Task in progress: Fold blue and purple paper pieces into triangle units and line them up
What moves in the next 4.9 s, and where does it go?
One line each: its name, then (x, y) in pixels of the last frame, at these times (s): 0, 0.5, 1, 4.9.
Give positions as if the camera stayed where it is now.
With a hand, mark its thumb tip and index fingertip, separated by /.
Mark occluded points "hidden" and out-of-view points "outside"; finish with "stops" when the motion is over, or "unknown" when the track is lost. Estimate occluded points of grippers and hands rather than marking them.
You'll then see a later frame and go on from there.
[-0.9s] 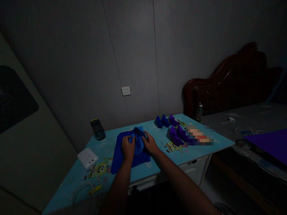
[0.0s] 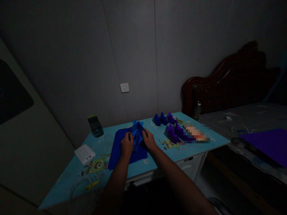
light blue origami paper: (138, 135) (138, 135) (138, 135) (136, 142)
left hand: (131, 134)/(132, 133) (129, 134)/(131, 133) (131, 134)/(132, 133) (132, 153)/(132, 147)

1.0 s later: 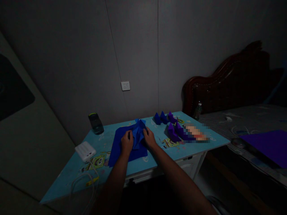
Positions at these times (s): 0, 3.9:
light blue origami paper: (138, 134) (136, 140)
left hand: (131, 133)/(132, 131) (132, 151)/(132, 145)
right hand: (144, 129)/(141, 127) (139, 126)/(137, 122)

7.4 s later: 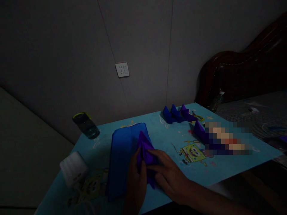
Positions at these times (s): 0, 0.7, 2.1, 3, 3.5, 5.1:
purple origami paper: (146, 156) (152, 158) (155, 158) (156, 158) (157, 159) (142, 148)
left hand: (142, 159)/(140, 149) (150, 163)/(146, 152) (142, 163)/(142, 155) (144, 165)/(147, 163) (142, 163)/(144, 165) unknown
right hand: (152, 178)/(146, 167) (153, 161)/(152, 148) (160, 156)/(156, 142) (166, 152)/(165, 145) (168, 144)/(162, 136) (180, 127)/(181, 135)

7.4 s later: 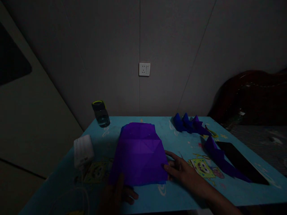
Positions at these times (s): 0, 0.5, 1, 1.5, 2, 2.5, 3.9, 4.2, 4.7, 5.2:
dark blue origami paper: (178, 122) (178, 122) (178, 122) (178, 122) (178, 122) (178, 122) (166, 120) (140, 145) (148, 159) (151, 157)
left hand: (124, 173)/(132, 193) (125, 181)/(125, 168) (138, 172)/(138, 159) (138, 172)/(137, 159) (134, 178)/(128, 158) (131, 179)/(125, 159) (143, 169)/(144, 154) (139, 157)/(138, 155) (144, 162)/(143, 158) (150, 166)/(149, 158)
right hand: (163, 164)/(161, 152) (162, 174)/(157, 165) (126, 141)/(126, 130) (123, 140)/(124, 131) (138, 126)/(139, 121) (149, 126)/(149, 123) (172, 131)/(169, 128) (152, 163)/(147, 160) (153, 154)/(151, 152) (155, 152)/(159, 151)

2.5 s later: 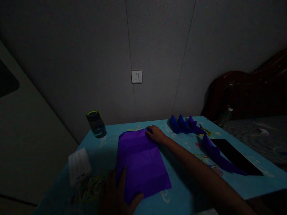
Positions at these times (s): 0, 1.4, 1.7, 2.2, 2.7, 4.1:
dark blue origami paper: (174, 124) (162, 124) (139, 152) (149, 164) (152, 163) (151, 170)
left hand: (133, 190)/(124, 169) (144, 177)/(143, 161) (139, 165)/(138, 163) (144, 170)/(143, 165) (151, 173)/(149, 164) (140, 162)/(138, 163)
right hand: (146, 132)/(146, 129) (169, 134)/(166, 132) (152, 169)/(147, 167) (153, 160)/(151, 158) (155, 157)/(158, 155) (162, 164)/(166, 171)

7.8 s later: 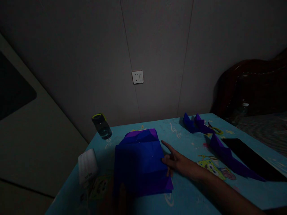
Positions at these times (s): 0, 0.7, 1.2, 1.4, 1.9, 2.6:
left hand: (122, 185)/(116, 169) (125, 186)/(125, 175) (121, 193)/(125, 186) (115, 188)/(118, 178) (134, 178)/(134, 168) (134, 178)/(133, 168)
right hand: (162, 161)/(162, 142) (167, 180)/(160, 169) (161, 176)/(153, 164) (139, 166)/(134, 153) (136, 159)/(136, 147) (129, 144)/(128, 137)

